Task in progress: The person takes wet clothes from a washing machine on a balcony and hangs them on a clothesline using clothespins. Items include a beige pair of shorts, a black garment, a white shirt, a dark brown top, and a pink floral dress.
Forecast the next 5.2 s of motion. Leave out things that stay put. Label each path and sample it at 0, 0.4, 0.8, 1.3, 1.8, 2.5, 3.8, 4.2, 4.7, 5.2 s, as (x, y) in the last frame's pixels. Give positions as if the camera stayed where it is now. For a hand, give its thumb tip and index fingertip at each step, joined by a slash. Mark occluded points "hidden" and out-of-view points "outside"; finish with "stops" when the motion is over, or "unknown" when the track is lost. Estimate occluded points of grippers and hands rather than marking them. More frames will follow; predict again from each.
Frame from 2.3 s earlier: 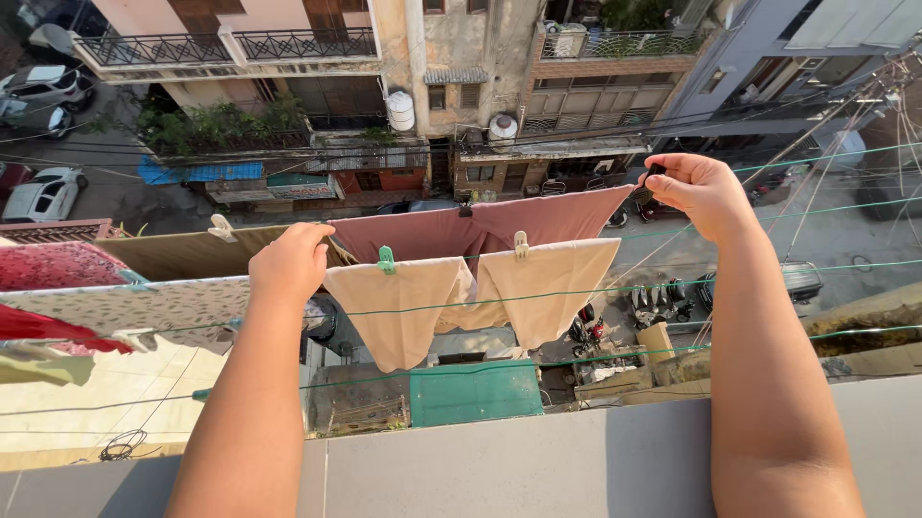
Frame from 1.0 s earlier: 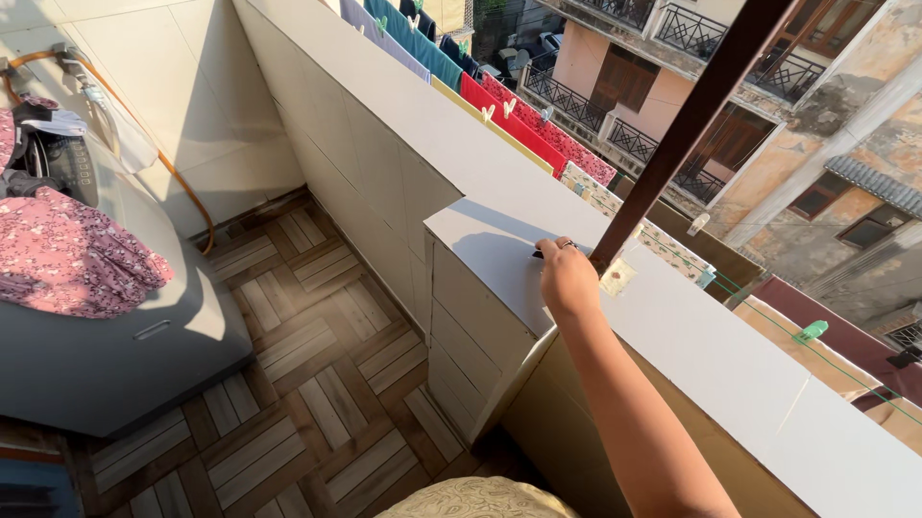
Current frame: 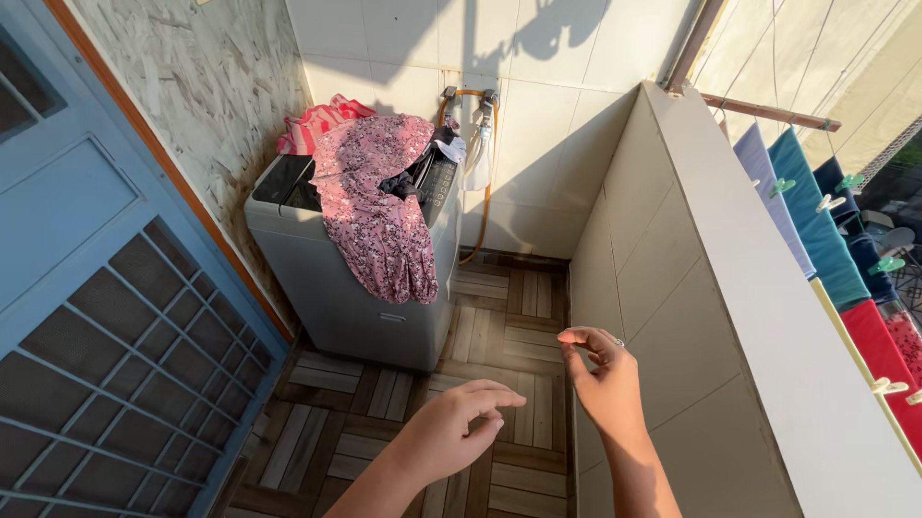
pink floral dress: (375, 201) (375, 201) (375, 201) (363, 176) (321, 144) (321, 146) (321, 146) hidden hidden hidden
dark gray bra: (402, 184) (402, 184) (402, 184) (402, 184) (372, 170) (424, 125) (644, 198) (676, 211) (789, 189) outside
left hand: (496, 421)/(520, 403) (427, 325)/(438, 316) (377, 216)/(375, 219) (353, 192)/(339, 171) (304, 121)/(316, 118) (368, 187)/(369, 150) (623, 175)/(630, 183) (693, 175)/(690, 194) (814, 119)/(834, 138) outside
right hand: (569, 343)/(564, 337) (477, 299)/(477, 295) (419, 218)/(420, 216) (389, 190)/(388, 182) (370, 186)/(380, 150) (435, 106)/(432, 102) (678, 167)/(696, 172) (688, 223)/(681, 214) (773, 219)/(796, 210) outside

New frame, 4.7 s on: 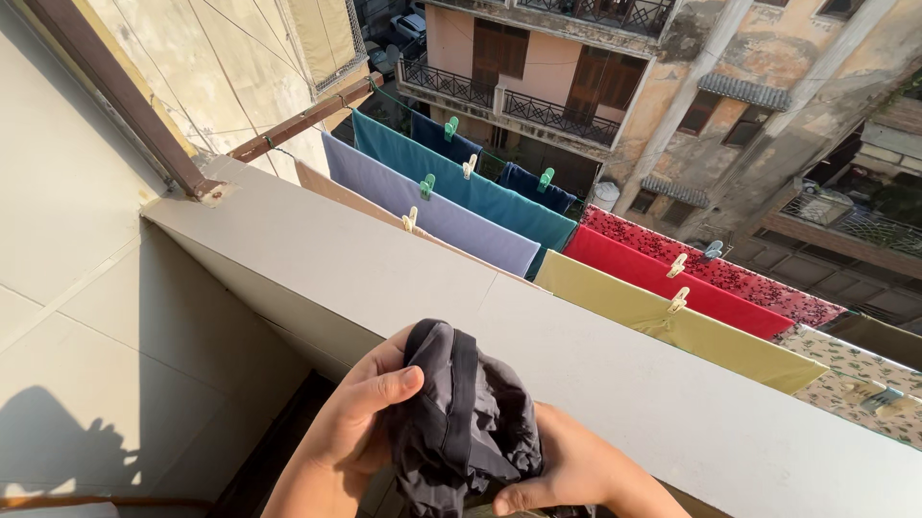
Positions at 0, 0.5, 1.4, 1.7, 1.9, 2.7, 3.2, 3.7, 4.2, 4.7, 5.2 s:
black clothespin: hidden hidden hidden hidden hidden hidden hidden outside outside (773, 318) (658, 286)
dark gray bra: (461, 424) (646, 178) (706, 308) (735, 313) (701, 318) (642, 338) (666, 330) (685, 316) (664, 324) (673, 321) (652, 316)
left hand: (423, 371)/(457, 345) (594, 95)/(634, 88) (644, 320)/(644, 314) (678, 319)/(665, 328) (647, 329)/(628, 327) (625, 330)/(622, 320) (637, 318)/(636, 311) (642, 289)/(658, 281) (617, 295)/(621, 284) (633, 299)/(636, 288) (634, 302)/(634, 291)
right hand: (501, 510)/(479, 415) (649, 305)/(650, 302) (751, 338)/(751, 333) (805, 312)/(812, 317) (767, 310)/(788, 316) (672, 368)/(671, 366) (755, 347)/(756, 327) outside outside (750, 332)/(758, 304) (648, 304)/(652, 287)

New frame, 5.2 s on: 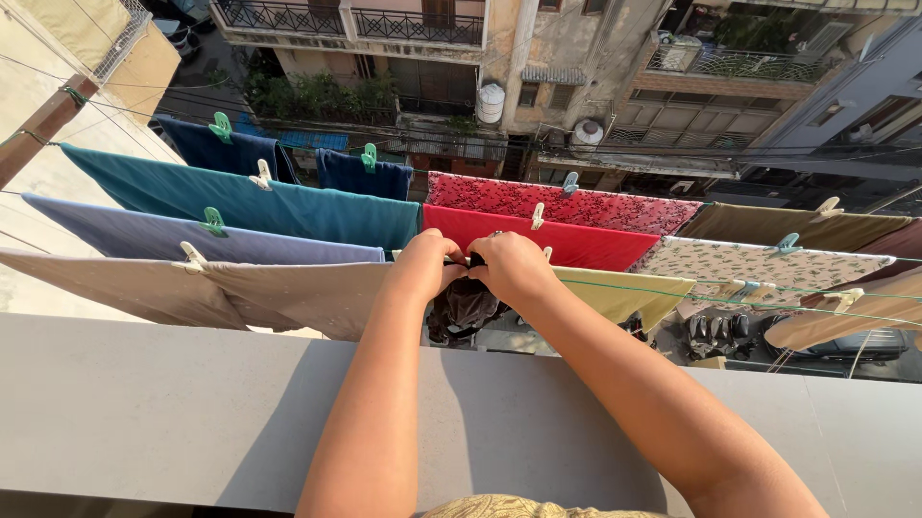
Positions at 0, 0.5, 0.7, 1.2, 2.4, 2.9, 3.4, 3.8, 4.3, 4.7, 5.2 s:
black clothespin: (470, 260) (446, 241) stops
dark gray bra: (464, 305) (431, 274) stops
black bra: hidden hidden hidden hidden hidden hidden hidden hidden outside outside (761, 496)
left hand: (463, 273)/(461, 260) (430, 272)/(432, 261) (365, 271)/(365, 263) outside unknown
right hand: (473, 276)/(474, 254) (453, 352)/(451, 326) (398, 382)/(392, 360) outside outside unknown

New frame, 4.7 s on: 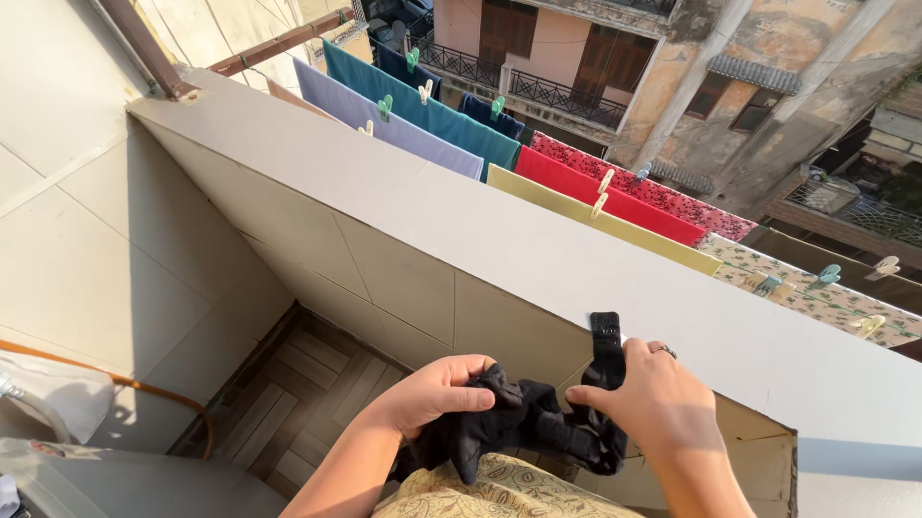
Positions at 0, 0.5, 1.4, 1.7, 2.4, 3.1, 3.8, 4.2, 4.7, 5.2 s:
black bra: (511, 417) (795, 287) (843, 202) (747, 248) (706, 245) (678, 263) (650, 262) (687, 253) (683, 255) (697, 248)
beige clothespin: hidden (815, 270) (815, 270) (815, 270) (815, 270) (815, 270) (815, 270) (815, 270) (815, 270) (782, 314)
left hand: (491, 400)/(507, 388) (790, 219)/(804, 208) (792, 165)/(811, 162) (718, 216)/(728, 220) (680, 246)/(688, 257) (596, 279)/(587, 284) (612, 264)/(600, 271) (609, 252)/(610, 241) (641, 269)/(655, 265) (652, 260)/(661, 256)
right hand: (570, 401)/(627, 350) (649, 431)/(630, 353) (823, 257)/(808, 254) (727, 336)/(730, 330) (706, 314)/(687, 300) (716, 273)/(692, 232) (652, 297)/(649, 287) (672, 275)/(672, 269) (766, 261)/(779, 280) (748, 318)/(757, 331)

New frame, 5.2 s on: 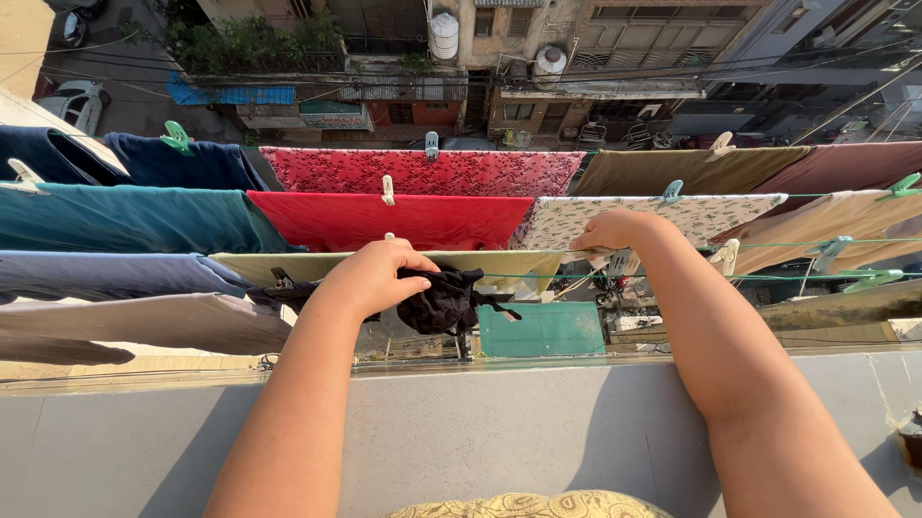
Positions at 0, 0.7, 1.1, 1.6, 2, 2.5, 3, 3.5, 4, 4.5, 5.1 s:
black bra: (439, 301) (398, 320) (402, 341) outside stops
beige clothespin: (595, 256) (484, 226) (451, 272) (370, 375) stops
left hand: (426, 285)/(437, 268) (430, 278)/(433, 264) (425, 286)/(430, 272) (403, 228)/(403, 211) (200, 475)/(208, 463) outside unknown
right hand: (575, 248)/(590, 251) (484, 227)/(495, 215) (454, 288)/(458, 240) (486, 331)/(481, 301) outside/(250, 513) outside outside unknown

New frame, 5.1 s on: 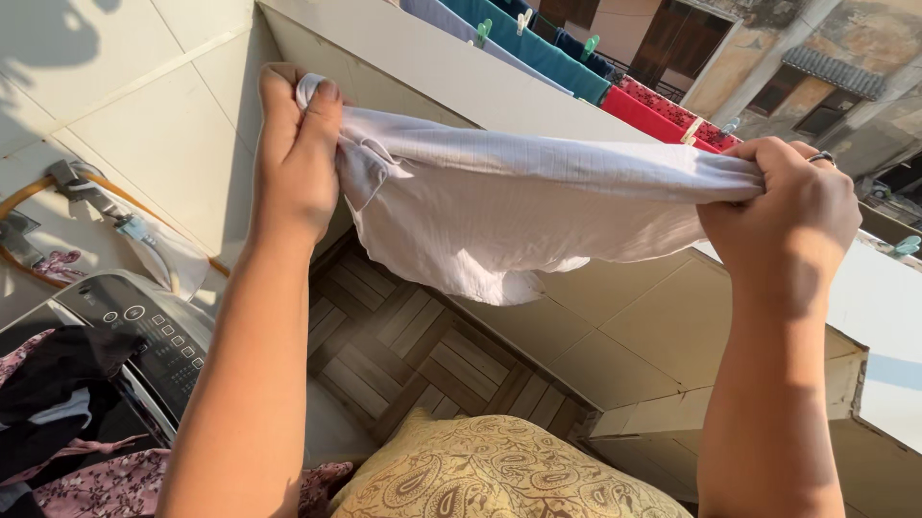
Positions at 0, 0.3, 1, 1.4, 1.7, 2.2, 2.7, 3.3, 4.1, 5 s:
white shirt: (519, 194) (786, 244) outside outside outside outside outside outside outside (883, 293)
left hand: (327, 84)/(325, 95) (660, 208)/(626, 129) outside outside outside (901, 161)/(899, 171) (885, 190)/(887, 221) (866, 148)/(847, 137) (830, 214)/(825, 222) (761, 279)/(729, 275)
right hand: (726, 165)/(732, 162) (864, 214)/(841, 180) (839, 383)/(790, 347) outside outside (901, 250)/(903, 227) (917, 214)/(906, 206) outside outside outside

